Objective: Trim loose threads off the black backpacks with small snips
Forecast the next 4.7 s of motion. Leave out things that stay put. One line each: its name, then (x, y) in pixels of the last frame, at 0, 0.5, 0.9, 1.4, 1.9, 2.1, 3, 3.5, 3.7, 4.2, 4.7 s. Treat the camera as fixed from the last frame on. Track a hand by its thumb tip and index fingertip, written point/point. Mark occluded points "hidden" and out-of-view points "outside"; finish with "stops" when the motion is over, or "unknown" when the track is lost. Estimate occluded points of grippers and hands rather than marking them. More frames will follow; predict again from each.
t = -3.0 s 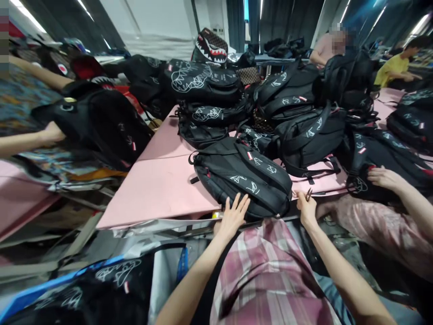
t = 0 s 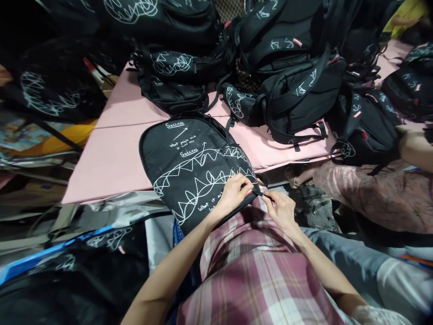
small black thread snips: (265, 194) (263, 198) (262, 201) (267, 188) (267, 184) (265, 183) (261, 187) (261, 188) (261, 188) (260, 189) (253, 193)
left hand: (252, 184)/(251, 191) (255, 184)/(253, 188) (254, 183)/(251, 188) (249, 228)/(249, 235) (240, 202)/(238, 196) (240, 201)/(241, 202) (237, 201)/(239, 203) stops

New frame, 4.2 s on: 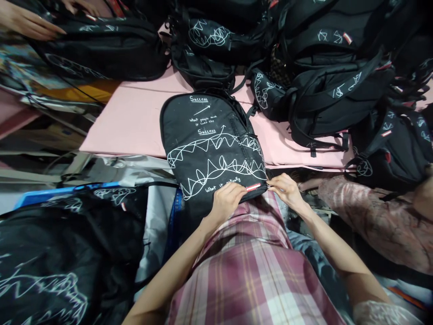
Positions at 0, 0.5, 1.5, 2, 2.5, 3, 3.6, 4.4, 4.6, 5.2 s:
small black thread snips: (270, 185) (263, 187) (278, 185) (276, 184) (274, 184) (261, 186) (263, 187) (264, 189) (260, 189) (265, 179)
left hand: (244, 192)/(246, 193) (244, 192)/(246, 194) (241, 195)/(244, 196) (242, 194)/(245, 196) (241, 195)/(244, 196) (239, 196)/(242, 197) (238, 199)/(242, 199) (238, 199)/(241, 199) (238, 200)/(241, 199) (238, 195)/(236, 188)
right hand: (268, 189)/(265, 183) (260, 192)/(257, 186) (271, 185)/(268, 185) (268, 185)/(266, 183) (265, 186)/(263, 184) (256, 187)/(254, 187) (256, 189)/(254, 188) (257, 190)/(256, 188) (253, 191)/(252, 189) (259, 181)/(258, 180)

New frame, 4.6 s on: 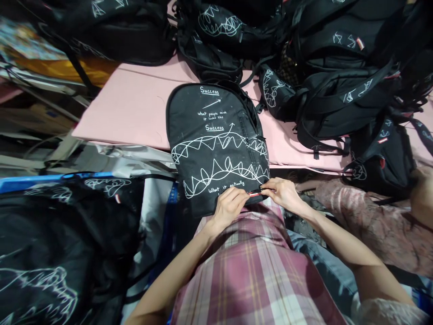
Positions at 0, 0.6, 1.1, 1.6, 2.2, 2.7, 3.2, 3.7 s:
black backpack with white scribble print: (219, 150) (219, 149) (222, 153) (226, 156) (226, 164) (228, 170) (228, 168) (230, 160)
small black thread snips: (268, 190) (274, 179) (275, 179) (259, 143) (258, 160) (273, 157) (258, 133) (272, 134)
left hand: (246, 199)/(250, 199) (247, 194)/(244, 187) (250, 223)/(260, 216) (247, 192)/(247, 197) (239, 151)/(242, 152) (251, 130)/(246, 133) (245, 123)/(244, 130) (253, 137)/(248, 140)
right hand: (261, 191)/(260, 189) (268, 181)/(266, 180) (274, 181)/(271, 177) (260, 147)/(255, 138) (264, 162)/(254, 160) (265, 158)/(263, 157) (256, 133)/(257, 130) (265, 134)/(266, 132)

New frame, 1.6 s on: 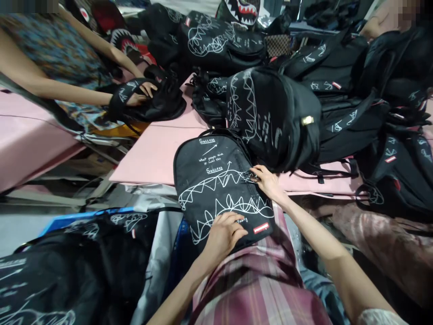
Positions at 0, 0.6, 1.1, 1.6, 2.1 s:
black backpack with white scribble print: (223, 191) (224, 198) (227, 203) (227, 202) (227, 195)
small black thread snips: (254, 175) (254, 191) (268, 188) (253, 166) (266, 166)
left hand: (243, 227)/(244, 232) (236, 185)/(240, 184) (248, 163)/(244, 166) (241, 158)/(241, 164) (247, 171)/(244, 173)
right hand: (255, 179)/(250, 171) (261, 193)/(251, 192) (260, 190)/(258, 188) (251, 166)/(253, 163) (259, 167)/(260, 165)

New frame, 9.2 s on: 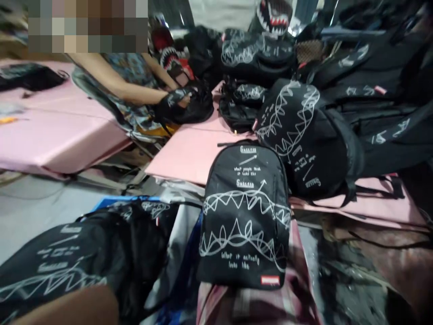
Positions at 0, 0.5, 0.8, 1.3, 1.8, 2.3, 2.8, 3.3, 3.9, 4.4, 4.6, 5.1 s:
black backpack with white scribble print: (245, 215) (245, 215) (245, 215) (241, 215) (246, 222) (242, 213) (246, 211) (244, 211) (253, 226) (248, 222) (249, 223) (252, 222)
small black thread snips: hidden hidden hidden (275, 247) (279, 262) (283, 282) (302, 253) (331, 241) (248, 190) hidden hidden hidden

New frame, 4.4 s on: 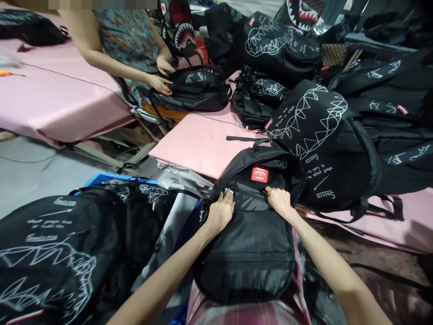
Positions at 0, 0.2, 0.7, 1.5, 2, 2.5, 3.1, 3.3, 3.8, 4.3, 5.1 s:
small black thread snips: hidden hidden hidden (238, 185) (249, 181) (247, 181) (241, 183) (255, 186) (298, 196) (296, 209) (288, 159)
left hand: (233, 202)/(233, 194) (235, 205)/(234, 198) (238, 204)/(239, 196) (237, 203)/(239, 195) (232, 188)/(230, 185) (231, 188)/(233, 188) (230, 186)/(232, 188) (231, 185)/(233, 191) (263, 201)/(275, 199) (234, 187)/(234, 190) (232, 195)/(239, 191)
right hand: (271, 194)/(267, 191) (271, 193)/(268, 191) (270, 191)/(267, 190) (237, 185)/(235, 183) (247, 184)/(249, 177) (245, 185)/(245, 179) (239, 186)/(238, 186) (252, 178)/(251, 176) (289, 192)/(287, 190) (289, 205)/(285, 203) (283, 161)/(275, 158)

